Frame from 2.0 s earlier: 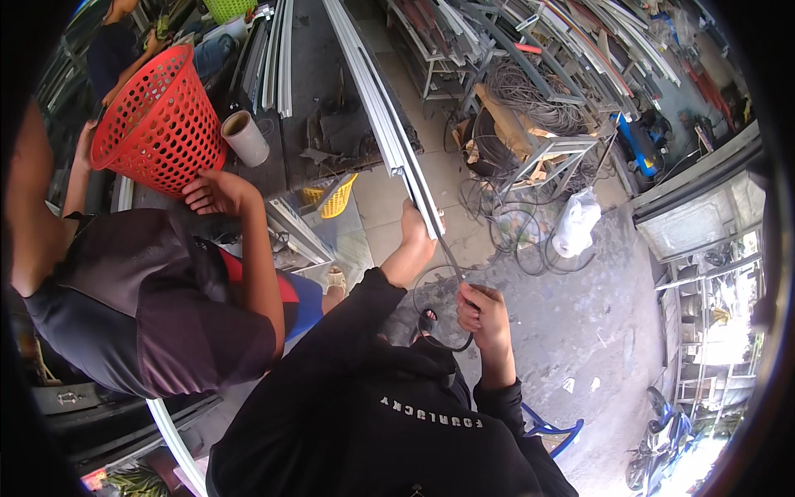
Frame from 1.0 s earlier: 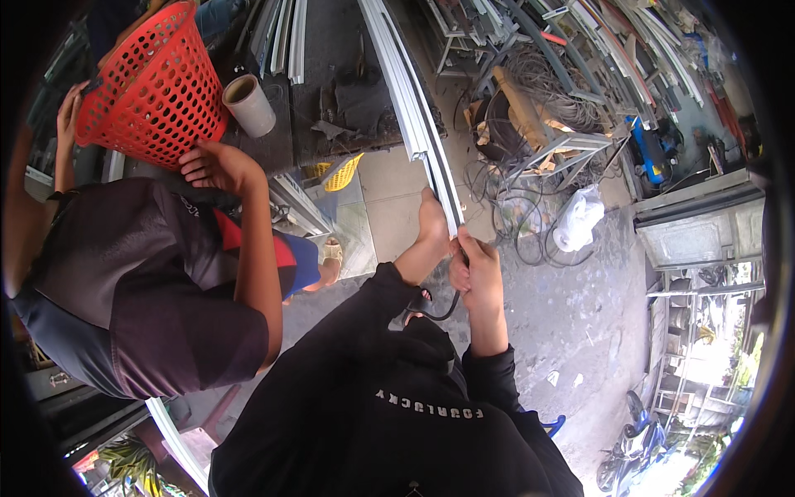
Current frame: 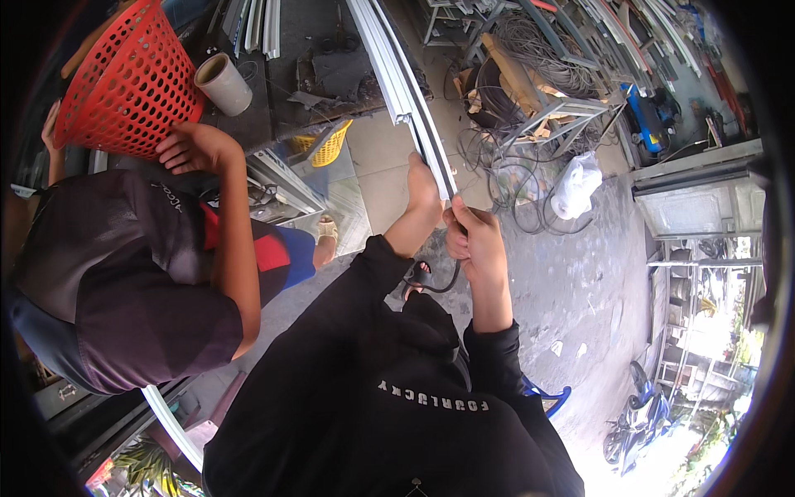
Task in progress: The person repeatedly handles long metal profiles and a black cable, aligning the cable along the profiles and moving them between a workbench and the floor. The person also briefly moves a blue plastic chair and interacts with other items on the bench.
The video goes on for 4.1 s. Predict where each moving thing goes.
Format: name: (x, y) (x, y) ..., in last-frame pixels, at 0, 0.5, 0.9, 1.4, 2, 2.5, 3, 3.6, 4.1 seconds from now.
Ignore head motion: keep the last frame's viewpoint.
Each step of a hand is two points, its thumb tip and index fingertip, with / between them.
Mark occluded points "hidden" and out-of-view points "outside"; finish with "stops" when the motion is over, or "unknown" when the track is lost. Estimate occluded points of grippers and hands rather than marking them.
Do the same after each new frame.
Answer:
long white aluminium profile: (411, 84) (404, 78) (398, 63) (400, 60) (399, 62) (384, 25) (374, 9) (380, 14) (373, 4)
black rubber seal strip: (456, 224) (454, 218) (459, 232) (461, 223) (455, 229) (460, 229) (463, 222) (467, 221) (459, 204)
right hand: (461, 195)/(450, 221) (458, 191)/(448, 216) (464, 210)/(454, 237) (466, 198)/(455, 226) (459, 215)/(444, 238) (462, 233)/(451, 256) (469, 221)/(461, 251) (469, 224)/(465, 230) (460, 195)/(445, 210)

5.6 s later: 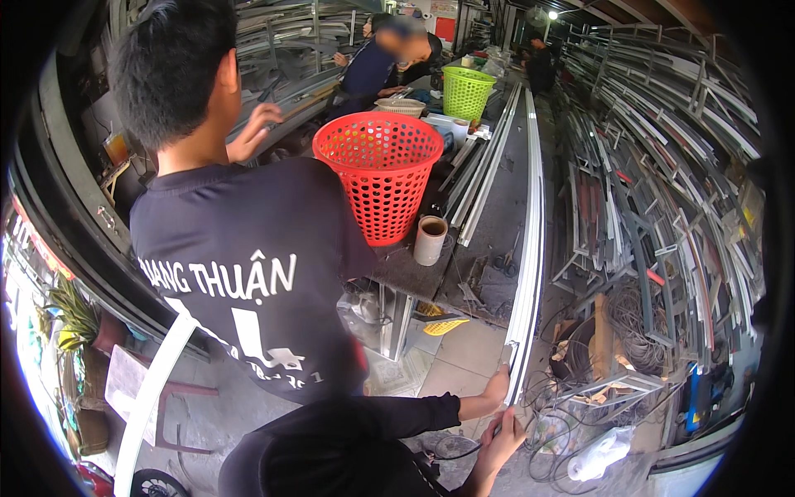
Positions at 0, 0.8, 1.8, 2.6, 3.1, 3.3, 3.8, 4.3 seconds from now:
long white aluminium profile: (539, 236) (537, 249) (523, 242) hidden hidden hidden hidden hidden
black rubber seal strip: (504, 417) (477, 434) (441, 379) (441, 379) (441, 379) (441, 379) (441, 379) hidden
left hand: (505, 363)/(520, 378) (504, 363)/(516, 380) outside outside outside outside outside outside
right hand: (513, 406)/(496, 415) (492, 429)/(471, 441) (501, 430)/(505, 428) outside/(471, 496) outside outside outside unknown

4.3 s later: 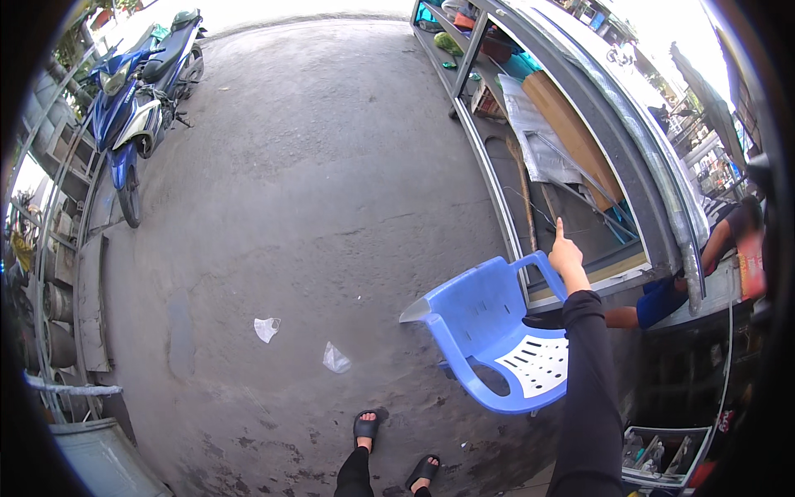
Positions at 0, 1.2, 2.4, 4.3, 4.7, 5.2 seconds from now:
bent grey metal frame: (584, 189) (584, 189) (558, 188) hidden (690, 88) (693, 101)
left hand: outside (314, 477)/(318, 479) (472, 402)/(457, 401) (426, 368)/(416, 374) (429, 375)/(429, 378) (410, 389)/(412, 392)
right hand: (556, 254)/(564, 217) (580, 283)/(586, 272) (566, 186)/(569, 178) unknown

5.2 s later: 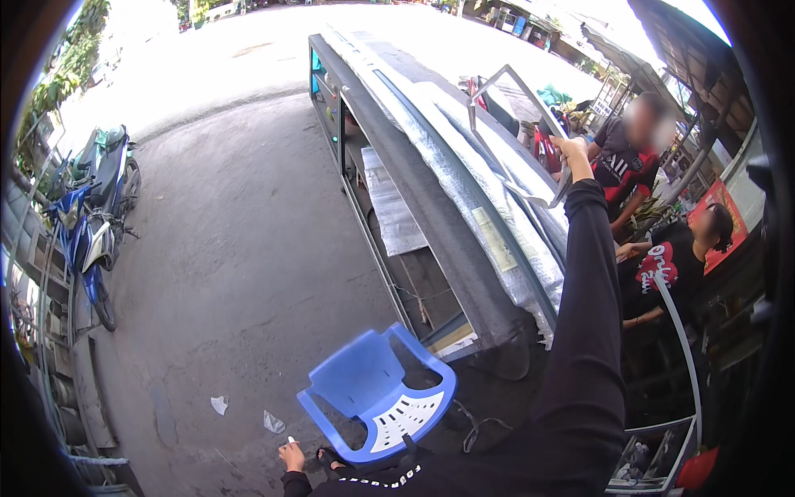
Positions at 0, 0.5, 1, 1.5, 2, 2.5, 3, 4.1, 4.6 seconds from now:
bent grey metal frame: (537, 112) (546, 119) (542, 106) (572, 159) (572, 159) hidden hidden hidden hidden
left hand: (291, 443)/(299, 445) (299, 442)/(306, 444) (303, 448)/(309, 451) (291, 452)/(294, 454) (253, 486)/(248, 486) unknown
right hand: (550, 137)/(556, 147) (555, 139)/(563, 148) (556, 144)/(583, 132) (463, 423)/(481, 411) outside unknown

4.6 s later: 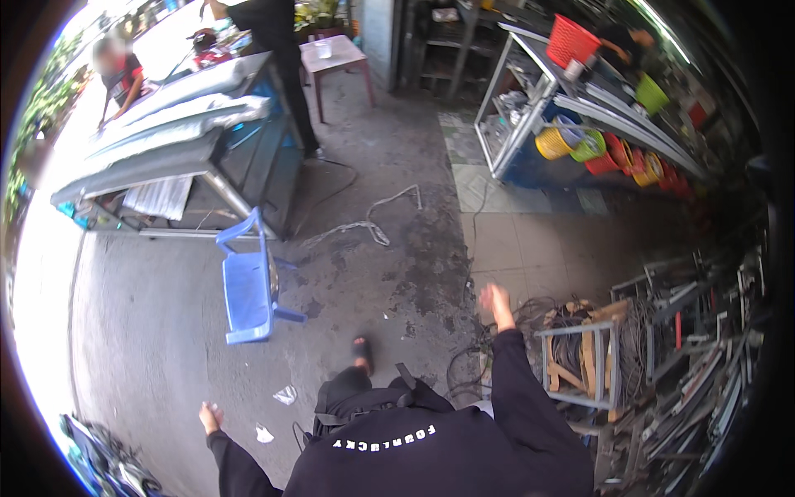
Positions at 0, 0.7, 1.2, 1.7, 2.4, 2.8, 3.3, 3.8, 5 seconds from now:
long white aluminium profile: (640, 134) (640, 134) (640, 134) (640, 134) (640, 134) (622, 163) (629, 160) (614, 170) (603, 177)
black rubber seal strip: (476, 217) (476, 217) (476, 217) (504, 240) (491, 209) (481, 220) (506, 244) (495, 234) (495, 225)
left hand: (203, 400)/(210, 402) (389, 243)/(389, 248) (455, 155)/(456, 167) (466, 86)/(453, 88) (566, 103)/(563, 121) (578, 124)/(574, 135) (580, 123)/(575, 133) (576, 122)/(569, 130) (573, 119)/(571, 131)
right hand: (491, 282)/(485, 287) (468, 393)/(463, 398) (529, 181)/(529, 184) (522, 135)/(516, 137) (524, 111)/(513, 108) (520, 112)/(509, 109) (533, 114)/(528, 117) (538, 111)/(528, 107) (537, 108)/(529, 111)

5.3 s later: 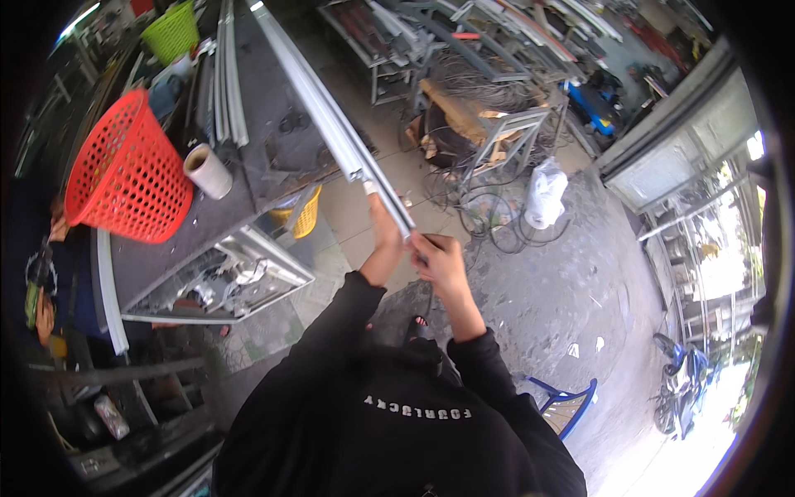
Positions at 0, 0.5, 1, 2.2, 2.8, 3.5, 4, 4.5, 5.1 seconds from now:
long white aluminium profile: (342, 130) (318, 88) (315, 89) (327, 100) (330, 106) (335, 112) (333, 108) stops
black rubber seal strip: (420, 251) (424, 266) (408, 237) (424, 273) (428, 261) (419, 250) (420, 259) (422, 251) (416, 241)
right hand: (413, 232)/(406, 248) (431, 278)/(426, 287) (399, 233)/(397, 244) (427, 273)/(423, 292) (424, 252)/(426, 252) (407, 249)/(406, 252) (417, 254)/(408, 274) (422, 260)/(431, 251) (403, 237)/(403, 244)

